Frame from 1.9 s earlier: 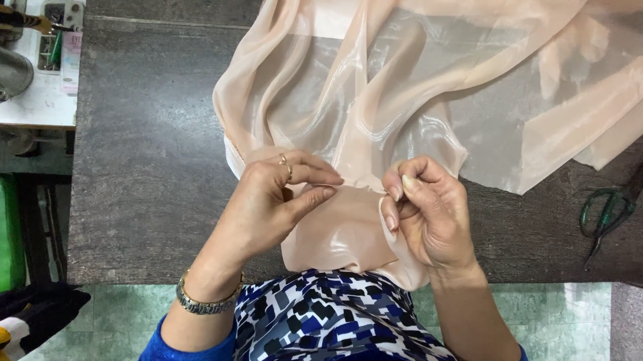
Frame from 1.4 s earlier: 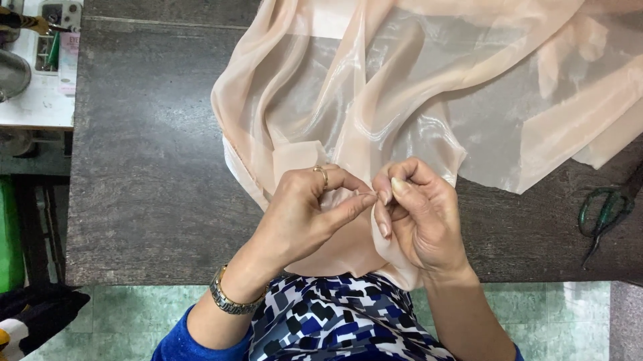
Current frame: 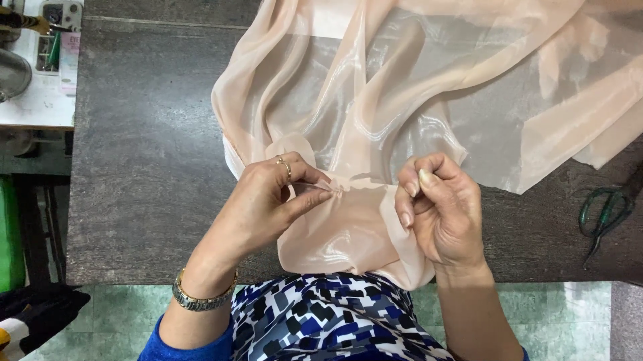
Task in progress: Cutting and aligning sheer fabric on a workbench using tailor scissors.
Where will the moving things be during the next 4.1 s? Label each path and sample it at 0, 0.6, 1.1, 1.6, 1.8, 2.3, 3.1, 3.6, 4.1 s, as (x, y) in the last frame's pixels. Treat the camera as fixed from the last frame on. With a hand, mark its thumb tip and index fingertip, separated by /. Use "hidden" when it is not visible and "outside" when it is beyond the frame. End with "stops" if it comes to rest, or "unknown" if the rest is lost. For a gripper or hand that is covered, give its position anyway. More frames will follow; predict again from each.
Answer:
left hand: (331, 196)/(331, 190) (325, 190)/(328, 185) (356, 201)/(348, 203) (373, 206)/(376, 186) (363, 206)/(368, 201) (350, 204)/(354, 203) (347, 204)/(350, 198) (346, 201)/(342, 198) (350, 203)/(348, 194)
right hand: (424, 173)/(420, 185) (425, 172)/(421, 182) (417, 174)/(413, 189) (403, 178)/(403, 192) (405, 180)/(402, 187) (372, 210)/(365, 201) (397, 181)/(394, 188) (400, 180)/(398, 187) (408, 179)/(404, 188)

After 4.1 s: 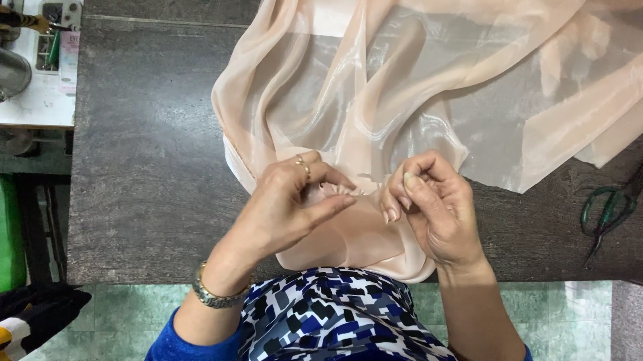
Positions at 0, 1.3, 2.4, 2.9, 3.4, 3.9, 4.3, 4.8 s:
left hand: (351, 200)/(349, 191) (327, 193)/(322, 189) (372, 208)/(370, 203) (345, 199)/(339, 198) (329, 195)/(322, 198) (346, 200)/(346, 181) (338, 194)/(332, 187) (351, 208)/(354, 203)
right hand: (408, 176)/(405, 185) (430, 171)/(427, 180) (410, 180)/(407, 189) (424, 176)/(424, 183) (432, 175)/(431, 182) (428, 172)/(426, 181) (430, 169)/(430, 178) (425, 170)/(421, 177)

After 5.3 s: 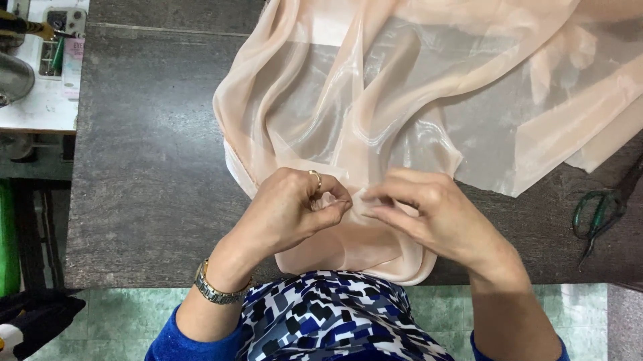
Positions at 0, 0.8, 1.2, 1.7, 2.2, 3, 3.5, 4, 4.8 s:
left hand: (344, 207)/(344, 205) (337, 200)/(340, 189) (345, 203)/(339, 198) (357, 200)/(358, 193) (340, 193)/(343, 188) (351, 210)/(353, 201) (349, 203)/(348, 199) (359, 198)/(352, 206) (354, 200)/(348, 206)
right hand: (368, 209)/(360, 199) (404, 179)/(403, 191) (403, 176)/(406, 190) (396, 180)/(399, 196) (419, 168)/(418, 182) (343, 222)/(330, 191) (345, 211)/(343, 195) (358, 193)/(355, 191) (346, 209)/(355, 177)

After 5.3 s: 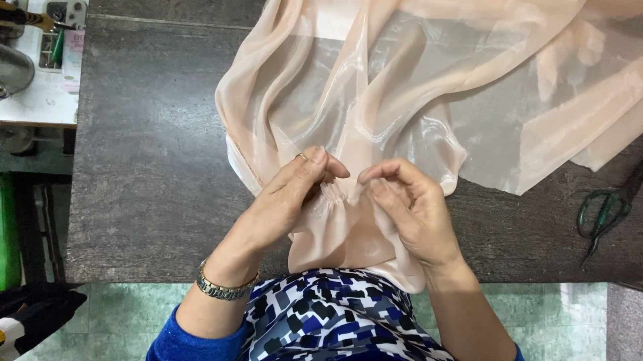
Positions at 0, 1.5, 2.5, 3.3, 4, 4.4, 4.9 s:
left hand: (319, 148)/(348, 170) (352, 202)/(351, 198) (370, 200)/(368, 189) (327, 205)/(328, 201) (324, 194)/(323, 194) (337, 192)/(335, 186) (315, 200)/(313, 199)
right hand: (368, 181)/(360, 179) (368, 193)/(357, 194) (379, 196)/(370, 194) (402, 186)/(391, 185) (417, 178)/(407, 179) (423, 179)/(412, 179) (431, 178)/(420, 178)

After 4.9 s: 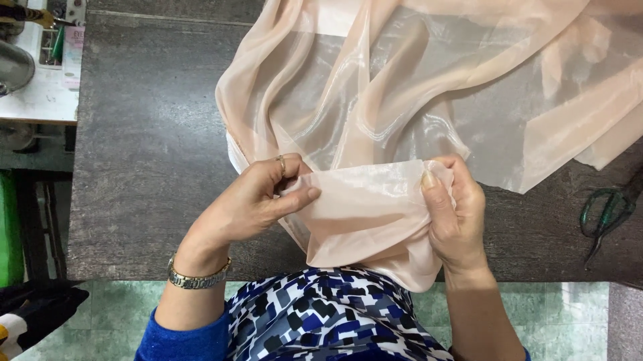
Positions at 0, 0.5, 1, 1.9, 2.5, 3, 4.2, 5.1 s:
sheer peach fabric: (394, 113) (394, 114) (393, 114) (397, 114) (396, 114) (398, 115) (398, 119) (415, 126)
left hand: (315, 198)/(313, 197) (288, 189)/(286, 197) (314, 188)/(306, 170) (357, 185)/(360, 187) (367, 199)/(365, 197) (341, 201)/(339, 201) (323, 213)/(326, 215) (336, 219)/(341, 216)
right hand: (432, 177)/(421, 177) (437, 175)/(426, 176) (401, 187)/(389, 185) (401, 191)/(389, 187) (401, 189)/(397, 192) (434, 187)/(432, 191) (486, 183)/(484, 182) (542, 208)/(542, 212)

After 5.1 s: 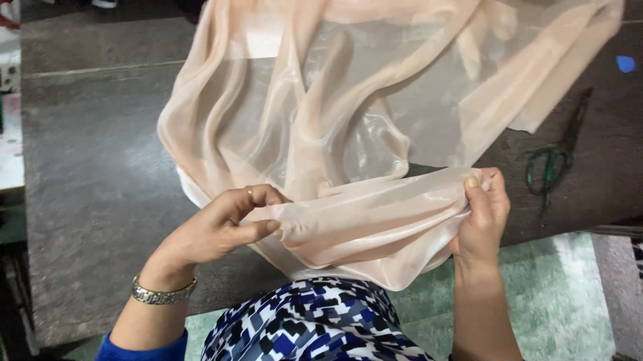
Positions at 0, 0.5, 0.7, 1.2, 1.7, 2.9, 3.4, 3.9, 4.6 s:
sheer peach fabric: (340, 128) (359, 128) (369, 120) (377, 109) (385, 102) (403, 101) (421, 97) stops
left hand: (279, 228)/(285, 224) (345, 184)/(342, 177) (372, 171)/(367, 166) (414, 140)/(418, 147) (433, 149)/(425, 139) (454, 128)/(460, 126) (492, 147)/(478, 124) (468, 140)/(464, 120) (460, 105)/(447, 111)
right hand: (471, 179)/(473, 182) (511, 201)/(510, 205) (526, 209)/(524, 213) (533, 216)/(531, 214) (531, 213)/(526, 212) (537, 215)/(535, 225) (549, 212)/(559, 227) (546, 216)/(559, 230) (544, 211)/(557, 226)

